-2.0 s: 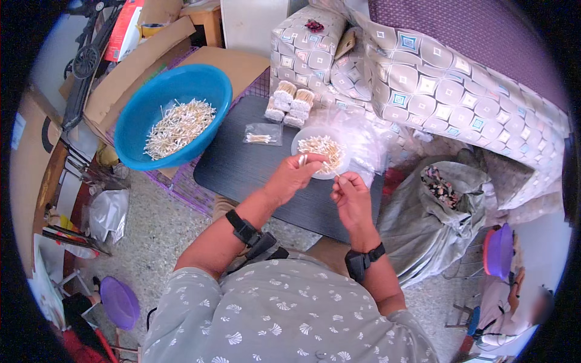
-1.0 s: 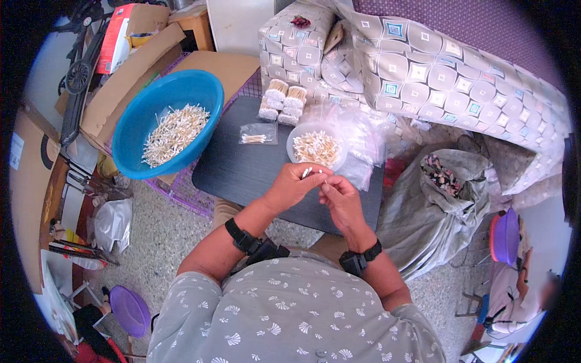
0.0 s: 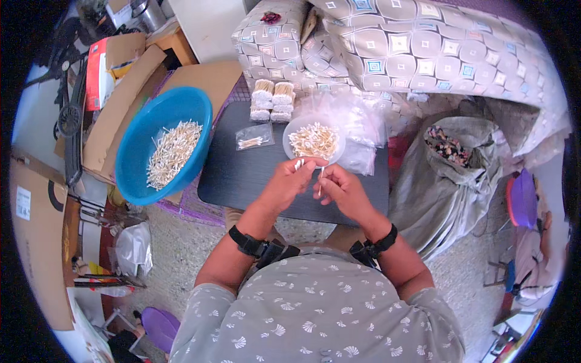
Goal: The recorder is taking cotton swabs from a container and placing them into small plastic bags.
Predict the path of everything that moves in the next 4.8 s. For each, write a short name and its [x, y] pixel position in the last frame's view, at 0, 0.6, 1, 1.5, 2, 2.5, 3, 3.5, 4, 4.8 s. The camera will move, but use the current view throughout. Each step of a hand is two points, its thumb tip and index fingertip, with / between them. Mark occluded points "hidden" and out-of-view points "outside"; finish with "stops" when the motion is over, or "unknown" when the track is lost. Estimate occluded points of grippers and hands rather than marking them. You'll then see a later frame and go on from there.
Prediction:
bunch of cotton swabs: [299, 164] [290, 167] [298, 171] [294, 172] [264, 154] [278, 161] [280, 160] [282, 156] [281, 154] [267, 167]
left hand: [314, 165]/[323, 165] [307, 166]/[314, 170] [310, 170]/[315, 178] [307, 173]/[313, 182] [269, 151]/[271, 149] [276, 162]/[277, 155] [279, 163]/[280, 155] [279, 160]/[280, 154] [279, 160]/[280, 153] [273, 166]/[277, 159]
right hand: [323, 180]/[322, 181] [314, 190]/[313, 188] [311, 188]/[314, 188] [312, 189]/[315, 185] [333, 160]/[335, 152] [338, 134]/[336, 128] [334, 136]/[336, 134] [334, 133]/[335, 129] [328, 162]/[329, 158] [314, 184]/[315, 180]

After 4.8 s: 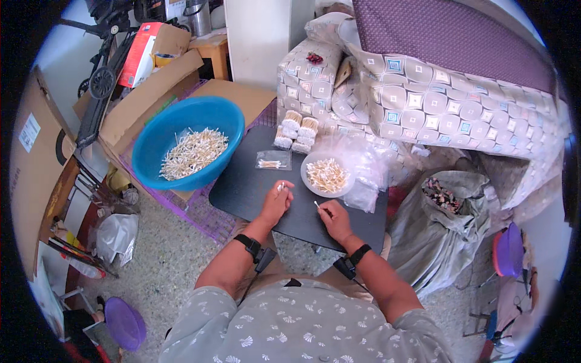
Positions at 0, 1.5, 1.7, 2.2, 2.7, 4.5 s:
bunch of cotton swabs: [281, 188] [300, 200] [300, 201] [301, 203] [307, 204] [311, 209]
left hand: [287, 188]/[291, 183] [312, 205]/[313, 203] [311, 205]/[313, 204] [312, 206]/[312, 205] [315, 208]/[314, 205] [316, 214]/[314, 212]

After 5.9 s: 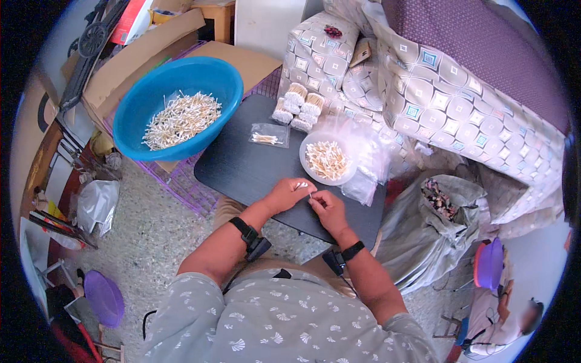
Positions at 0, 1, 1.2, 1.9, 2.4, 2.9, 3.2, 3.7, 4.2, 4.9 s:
bunch of cotton swabs: [300, 185] [300, 175] [300, 177] [302, 177] [298, 176] [291, 173] [290, 175] [289, 175] [288, 176] [292, 185]
left hand: [310, 188]/[312, 189] [300, 175]/[301, 174] [300, 178]/[301, 176] [301, 179]/[303, 177] [302, 177]/[301, 175] [302, 177]/[300, 175] [302, 177]/[301, 176] [301, 178]/[301, 176] [299, 180]/[300, 179] [300, 191]/[298, 186]
right hand: [310, 201]/[313, 198] [319, 196]/[318, 195] [333, 184]/[333, 180] [334, 159]/[336, 156] [348, 168]/[348, 169] [317, 186]/[315, 186] [309, 189]/[310, 190] stops

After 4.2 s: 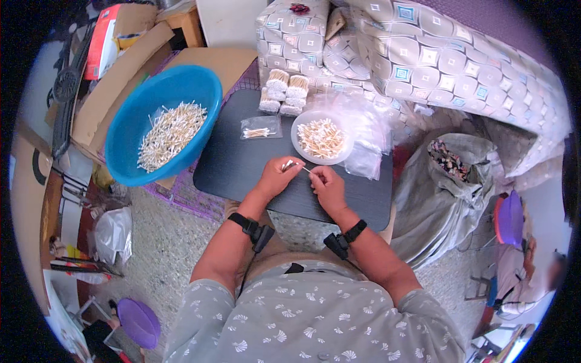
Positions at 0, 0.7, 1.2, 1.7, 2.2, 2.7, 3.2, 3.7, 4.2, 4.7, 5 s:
bunch of cotton swabs: [288, 165] [294, 173] [290, 170] [279, 165] [285, 168] [293, 170] [300, 173] [302, 170] [307, 169] [307, 168] [300, 165]
left hand: [300, 167]/[301, 165] [303, 177]/[301, 173] [303, 168]/[307, 168] [294, 166]/[298, 169] [298, 167]/[301, 170] [302, 170]/[302, 174] [307, 174]/[305, 180] [308, 170]/[310, 171] stops
right hand: [312, 175]/[314, 176] [312, 176]/[311, 173] [304, 181]/[305, 176] [301, 182]/[304, 180] [307, 180]/[310, 180] [313, 175]/[314, 175] [317, 172]/[316, 168] [314, 177]/[310, 166] [334, 143]/[335, 139] [336, 134]/[337, 133] [334, 150]/[332, 151]

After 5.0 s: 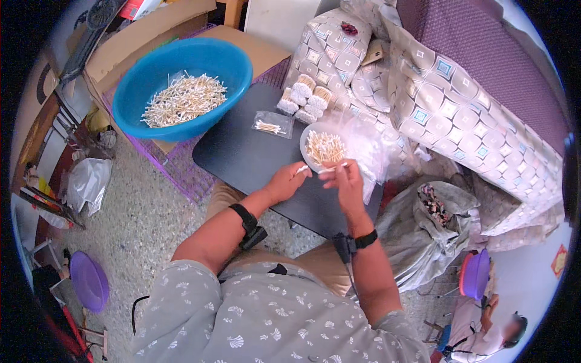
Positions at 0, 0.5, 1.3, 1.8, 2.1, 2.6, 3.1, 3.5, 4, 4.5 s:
bunch of cotton swabs: [301, 170] [300, 170] [298, 168] [300, 171] [300, 171] [308, 182] [302, 171] [299, 171] [302, 174] [301, 169]
wooden cotton swab: [332, 168] [308, 189] [307, 182] [308, 182] [310, 182] [324, 183] [312, 183] [309, 183] stops
left hand: [308, 173]/[308, 176] [309, 174]/[311, 178] [309, 172]/[309, 175] [310, 176]/[311, 178] [310, 174]/[311, 178] [314, 187]/[309, 187] [310, 177]/[314, 178] [310, 178]/[314, 180] [311, 181]/[314, 183] [309, 173]/[311, 181]
right hand: [339, 165]/[337, 165] [311, 186]/[310, 186] [305, 190]/[304, 190] [307, 187]/[306, 188] [309, 187]/[310, 187] [322, 186]/[321, 186] [310, 188]/[310, 190] stops

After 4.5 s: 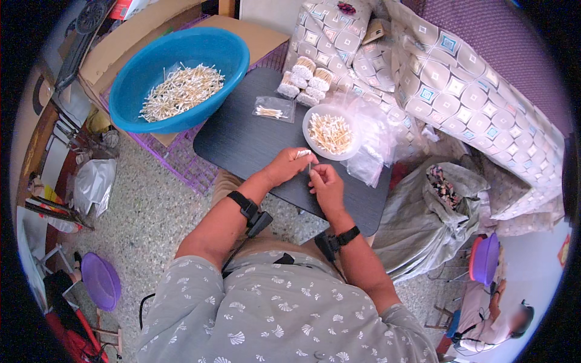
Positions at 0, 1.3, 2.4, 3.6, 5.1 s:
wooden cotton swab: hidden hidden [312, 167] [329, 168] [313, 167]
left hand: [312, 157]/[314, 165] [308, 153]/[312, 159] [312, 156]/[316, 159] [317, 168]/[315, 167] [314, 158]/[316, 160]
right hand: [311, 172]/[313, 172] [334, 141]/[337, 141] [312, 171]/[311, 171] [325, 169]/[325, 168] [311, 174]/[312, 175]

